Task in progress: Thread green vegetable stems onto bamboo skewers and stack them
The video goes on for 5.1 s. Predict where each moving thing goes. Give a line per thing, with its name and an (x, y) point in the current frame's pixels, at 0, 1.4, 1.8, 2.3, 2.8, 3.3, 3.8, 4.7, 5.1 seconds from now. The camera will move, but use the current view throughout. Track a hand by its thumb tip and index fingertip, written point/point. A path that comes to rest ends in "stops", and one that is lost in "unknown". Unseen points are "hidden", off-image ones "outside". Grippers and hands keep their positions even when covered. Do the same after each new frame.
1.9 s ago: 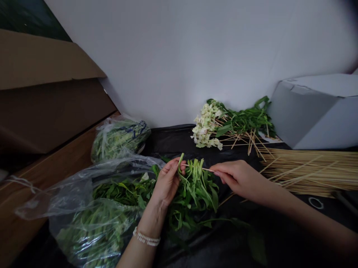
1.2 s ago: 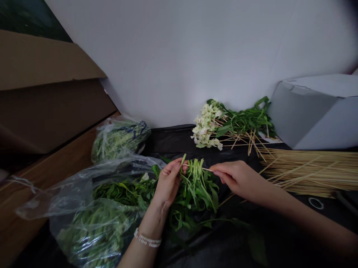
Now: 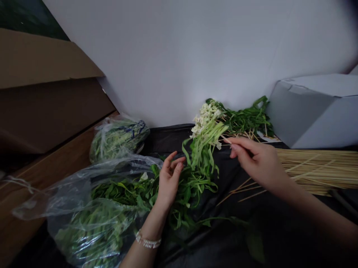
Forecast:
bamboo skewer: (224, 138) (227, 136) (227, 137) (224, 138) (204, 165) (204, 165) (204, 168) (195, 141) (254, 114)
leafy green stem: hidden hidden (196, 184) (181, 169) (180, 168) (180, 168) hidden hidden hidden
left hand: (183, 164)/(178, 153) (203, 186)/(207, 185) (198, 186)/(203, 183) (180, 163)/(182, 160) (178, 162)/(178, 159) (181, 164)/(179, 161) (196, 173)/(189, 159) (180, 165)/(164, 150) (182, 164)/(168, 149)
right hand: (234, 147)/(224, 143) (236, 144)/(227, 140) (235, 145)/(226, 141) (234, 146)/(225, 142) (218, 170)/(206, 170) (217, 170)/(206, 170) (214, 172)/(204, 173) (227, 154)/(224, 161) (248, 131)/(242, 127)

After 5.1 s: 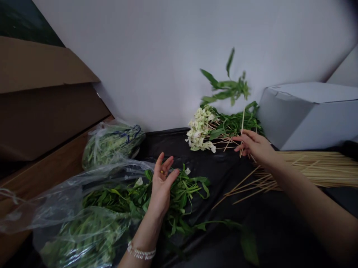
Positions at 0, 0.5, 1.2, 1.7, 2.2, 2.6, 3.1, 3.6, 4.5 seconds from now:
bamboo skewer: (243, 119) (232, 126) stops
bamboo skewer: (236, 187) (236, 187) (220, 182) (196, 172) (194, 164) (193, 166) (194, 165) (193, 167) (194, 171)
leafy green stem: hidden hidden (188, 188) (175, 169) (170, 169) (170, 170) (170, 169) (171, 170) (178, 175)
left hand: (177, 169)/(164, 153) (190, 177)/(192, 174) (190, 186)/(191, 185) (177, 168)/(176, 164) (174, 168)/(170, 162) (173, 168)/(169, 164) (173, 168)/(169, 165) (174, 169)/(170, 165) (178, 170)/(176, 172)
right hand: (239, 135)/(235, 132) (237, 167)/(233, 170) (234, 173)/(232, 178) (219, 167)/(210, 169) (220, 165)/(211, 164) (219, 166)/(209, 166) (219, 166)/(209, 166) (218, 167)/(209, 168) (213, 171)/(205, 173)

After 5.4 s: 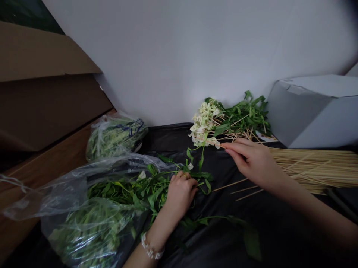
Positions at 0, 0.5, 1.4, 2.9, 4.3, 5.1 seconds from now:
bamboo skewer: (216, 145) (209, 150) (201, 163) stops
leafy green stem: (201, 159) (198, 162) (192, 170) stops
leafy green stem: (189, 182) (178, 166) (179, 168) stops
left hand: (197, 189)/(198, 187) (179, 164)/(178, 161) (180, 163)/(177, 160) (179, 162)/(180, 160) stops
right hand: (228, 150)/(220, 146) (225, 156)/(216, 153) (217, 167)/(207, 166) stops

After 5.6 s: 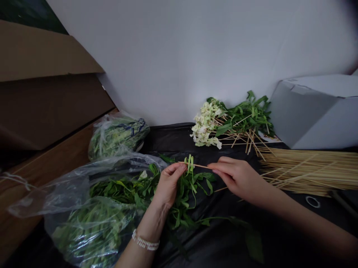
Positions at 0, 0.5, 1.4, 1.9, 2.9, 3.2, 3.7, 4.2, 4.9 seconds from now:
bamboo skewer: (201, 167) (226, 134) (221, 140) (219, 142) (205, 160) (205, 161) (202, 165) (221, 140) (220, 145)
leafy green stem: hidden hidden (203, 181) (181, 167) (180, 164) (181, 164) (188, 169) hidden hidden
leafy green stem: hidden hidden hidden hidden hidden hidden hidden (187, 205) (194, 193)
left hand: (187, 166)/(188, 167) (187, 168)/(188, 167) (202, 184)/(200, 184) (181, 162)/(183, 157) (181, 164)/(179, 160) (183, 164)/(180, 160) (189, 168)/(187, 165) (194, 195)/(194, 194) (192, 185)/(192, 181)
right hand: (216, 171)/(206, 171) (238, 144)/(227, 138) (234, 147)/(223, 143) (232, 149)/(223, 145) (222, 165)/(211, 163) (222, 165)/(210, 164) (219, 169)/(207, 169) (234, 147)/(224, 144) (231, 150)/(221, 147)

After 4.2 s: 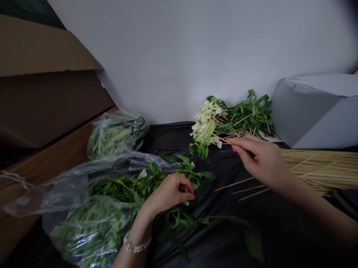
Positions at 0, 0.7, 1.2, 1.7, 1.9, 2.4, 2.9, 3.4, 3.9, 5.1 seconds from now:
bamboo skewer: (222, 139) (221, 144) (207, 157) (203, 162) (203, 163) (202, 167) (222, 141) (220, 146) (211, 150) (203, 163)
leafy green stem: (187, 205) (194, 192) (170, 163) (177, 165) (177, 166) (181, 169) hidden hidden hidden hidden
leafy green stem: hidden hidden hidden hidden hidden (186, 215) (186, 215) (187, 212) (177, 182) (174, 179)
left hand: (194, 194)/(194, 193) (192, 185)/(192, 180) (170, 158)/(168, 153) (176, 162)/(175, 155) (177, 162)/(177, 157) (183, 165)/(177, 152) (189, 176)/(184, 176) (192, 205)/(193, 205) (176, 162)/(173, 161) (180, 163)/(178, 160)
right hand: (236, 146)/(225, 143) (232, 149)/(222, 146) (226, 162)/(213, 158) (221, 168)/(209, 165) (221, 168)/(208, 165) (219, 170)/(206, 169) (234, 149)/(224, 144) (232, 151)/(221, 147) (227, 157)/(217, 155) (220, 167)/(208, 165)

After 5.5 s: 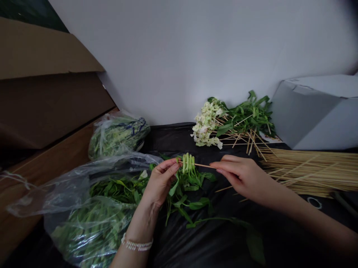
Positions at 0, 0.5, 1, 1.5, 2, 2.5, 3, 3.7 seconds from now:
bamboo skewer: (204, 165) (203, 166) (203, 167) (202, 169) (202, 169) (210, 154) (210, 156) (215, 151)
leafy green stem: (176, 181) (178, 181) (182, 183) (183, 183) (185, 183) hidden hidden hidden
left hand: (180, 165)/(178, 161) (180, 165)/(177, 161) (183, 168)/(180, 164) (185, 169)/(182, 165) (186, 169)/(184, 165) (180, 182)/(186, 181) (163, 217)/(164, 222) (157, 166)/(158, 162)
right hand: (220, 170)/(209, 168) (220, 170)/(208, 168) (219, 171)/(207, 170) (218, 172)/(207, 173) (220, 172)/(207, 170) (228, 161)/(215, 155) (227, 162)/(215, 157) (232, 158)/(219, 153)

